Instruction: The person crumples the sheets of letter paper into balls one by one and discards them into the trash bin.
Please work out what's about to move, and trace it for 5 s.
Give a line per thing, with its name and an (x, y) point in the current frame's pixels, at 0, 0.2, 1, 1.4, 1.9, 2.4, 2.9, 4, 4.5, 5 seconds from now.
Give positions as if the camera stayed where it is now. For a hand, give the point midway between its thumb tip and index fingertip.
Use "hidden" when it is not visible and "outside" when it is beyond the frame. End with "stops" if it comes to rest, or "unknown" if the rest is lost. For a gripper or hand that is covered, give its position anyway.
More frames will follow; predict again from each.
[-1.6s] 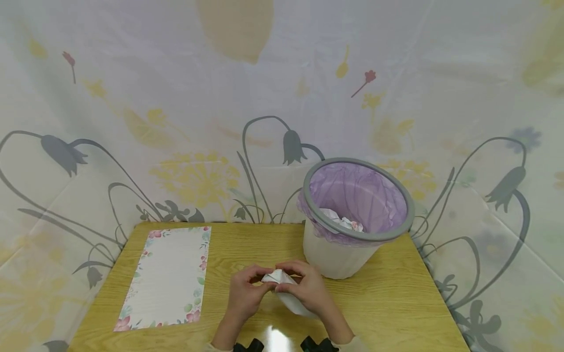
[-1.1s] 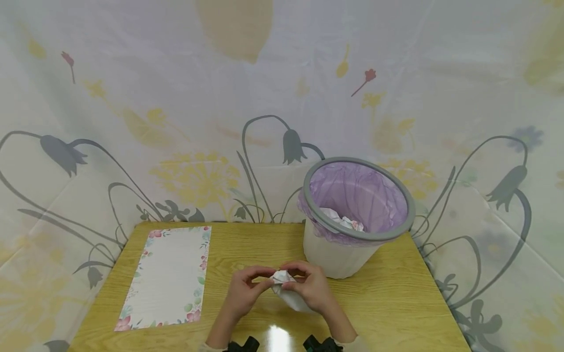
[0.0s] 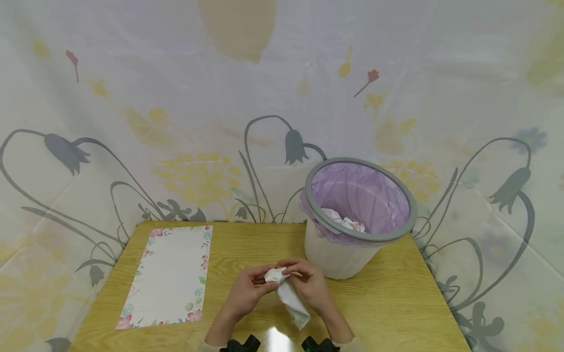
floral letter paper: (287, 293) (287, 287) (290, 279) (288, 277) (277, 269) (275, 271) (276, 276) (275, 271) (274, 275) (280, 282)
left hand: (281, 273) (282, 270) (286, 271) (283, 276) (271, 268) (269, 266) (273, 265) (274, 263) (278, 272) (283, 279)
right hand: (286, 273) (287, 268) (291, 269) (293, 261) (299, 262) (292, 271) (284, 278) (287, 275) (286, 282) (285, 275)

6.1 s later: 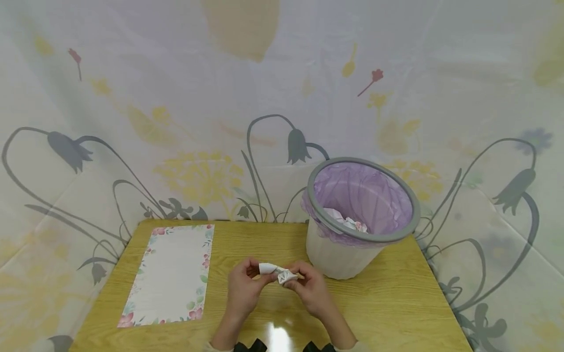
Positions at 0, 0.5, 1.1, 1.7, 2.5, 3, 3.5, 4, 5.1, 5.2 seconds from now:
floral letter paper: (279, 273) (290, 266) (282, 277) (282, 273) (281, 268) (280, 270) stops
left hand: (275, 271) (285, 272) (282, 276) (286, 274) (284, 269) (279, 268) stops
right hand: (287, 279) (294, 268) (288, 275) (287, 271) (288, 267) (311, 259) (350, 256) (405, 249) (420, 210) (415, 209)

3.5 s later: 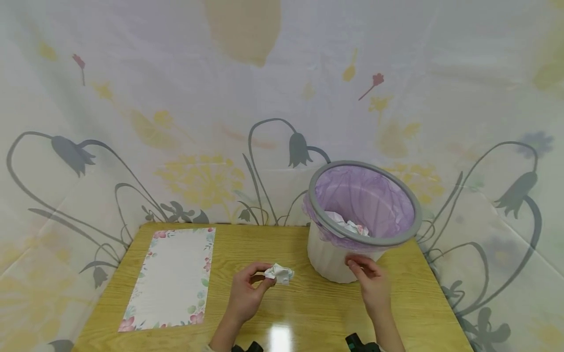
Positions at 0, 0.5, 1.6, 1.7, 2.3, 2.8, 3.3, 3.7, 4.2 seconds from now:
floral letter paper: (280, 274) (279, 274) (279, 276) (279, 276) (281, 257) (291, 228) (310, 207) (337, 194) (365, 186)
left hand: (278, 272) (277, 273) (277, 273) (277, 272) (278, 255) (288, 226) (304, 204) (329, 191) (363, 179)
right hand: (351, 259) (407, 252) (422, 213) (417, 212) (411, 214) stops

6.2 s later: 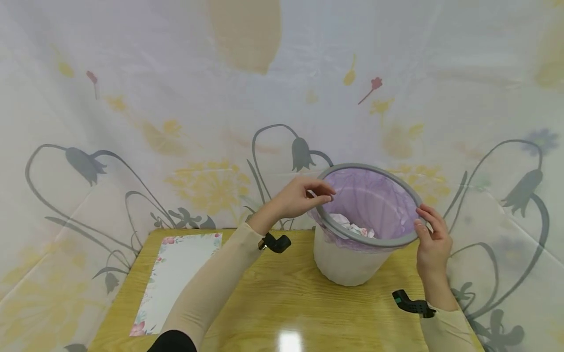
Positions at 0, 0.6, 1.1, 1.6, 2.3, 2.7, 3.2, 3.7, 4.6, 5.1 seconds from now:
floral letter paper: (181, 280) (181, 280) (181, 280) (181, 280) (181, 281) (188, 281) (218, 284) (244, 287) (254, 285) (254, 279)
left hand: (334, 197) (278, 238) (238, 276) (202, 292) (201, 301) (204, 306) (221, 315) (235, 317) (245, 311) (243, 301)
right hand: (417, 214) (417, 214) (419, 214) (426, 220) (383, 280) (350, 291) (321, 288) (308, 274) (300, 278) (298, 281)

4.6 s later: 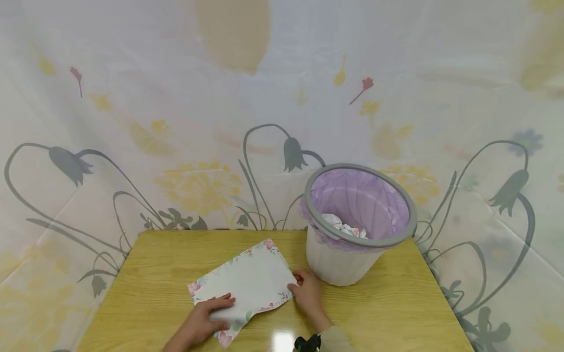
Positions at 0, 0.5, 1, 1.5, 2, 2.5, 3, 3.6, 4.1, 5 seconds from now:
floral letter paper: (245, 286) (245, 281) (245, 277) (253, 279) (260, 280) (254, 281) (263, 298) (273, 308) (274, 297) (274, 287)
left hand: (237, 313) (234, 302) (242, 288) (256, 289) (260, 287) (258, 276) (267, 287) (279, 287) (276, 291) (273, 286)
right hand: (293, 279) (290, 282) (278, 286) (276, 288) (278, 287) (279, 293) (281, 293) (282, 279) (282, 283) (280, 278)

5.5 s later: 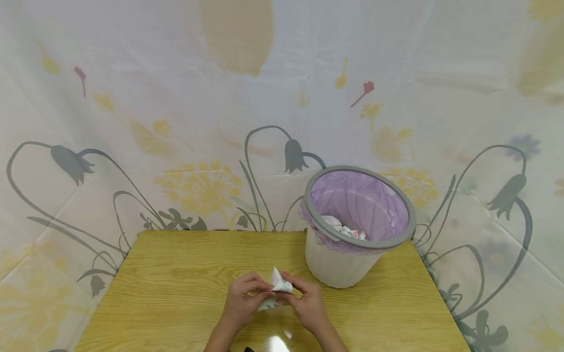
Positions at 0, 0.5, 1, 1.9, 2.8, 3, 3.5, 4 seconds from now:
left hand: (277, 291) (278, 284) (277, 287) (277, 291) (275, 287) (275, 287) (270, 282) (246, 287)
right hand: (281, 283) (279, 289) (281, 287) (280, 287) (280, 289) (280, 289) (295, 277) (307, 272)

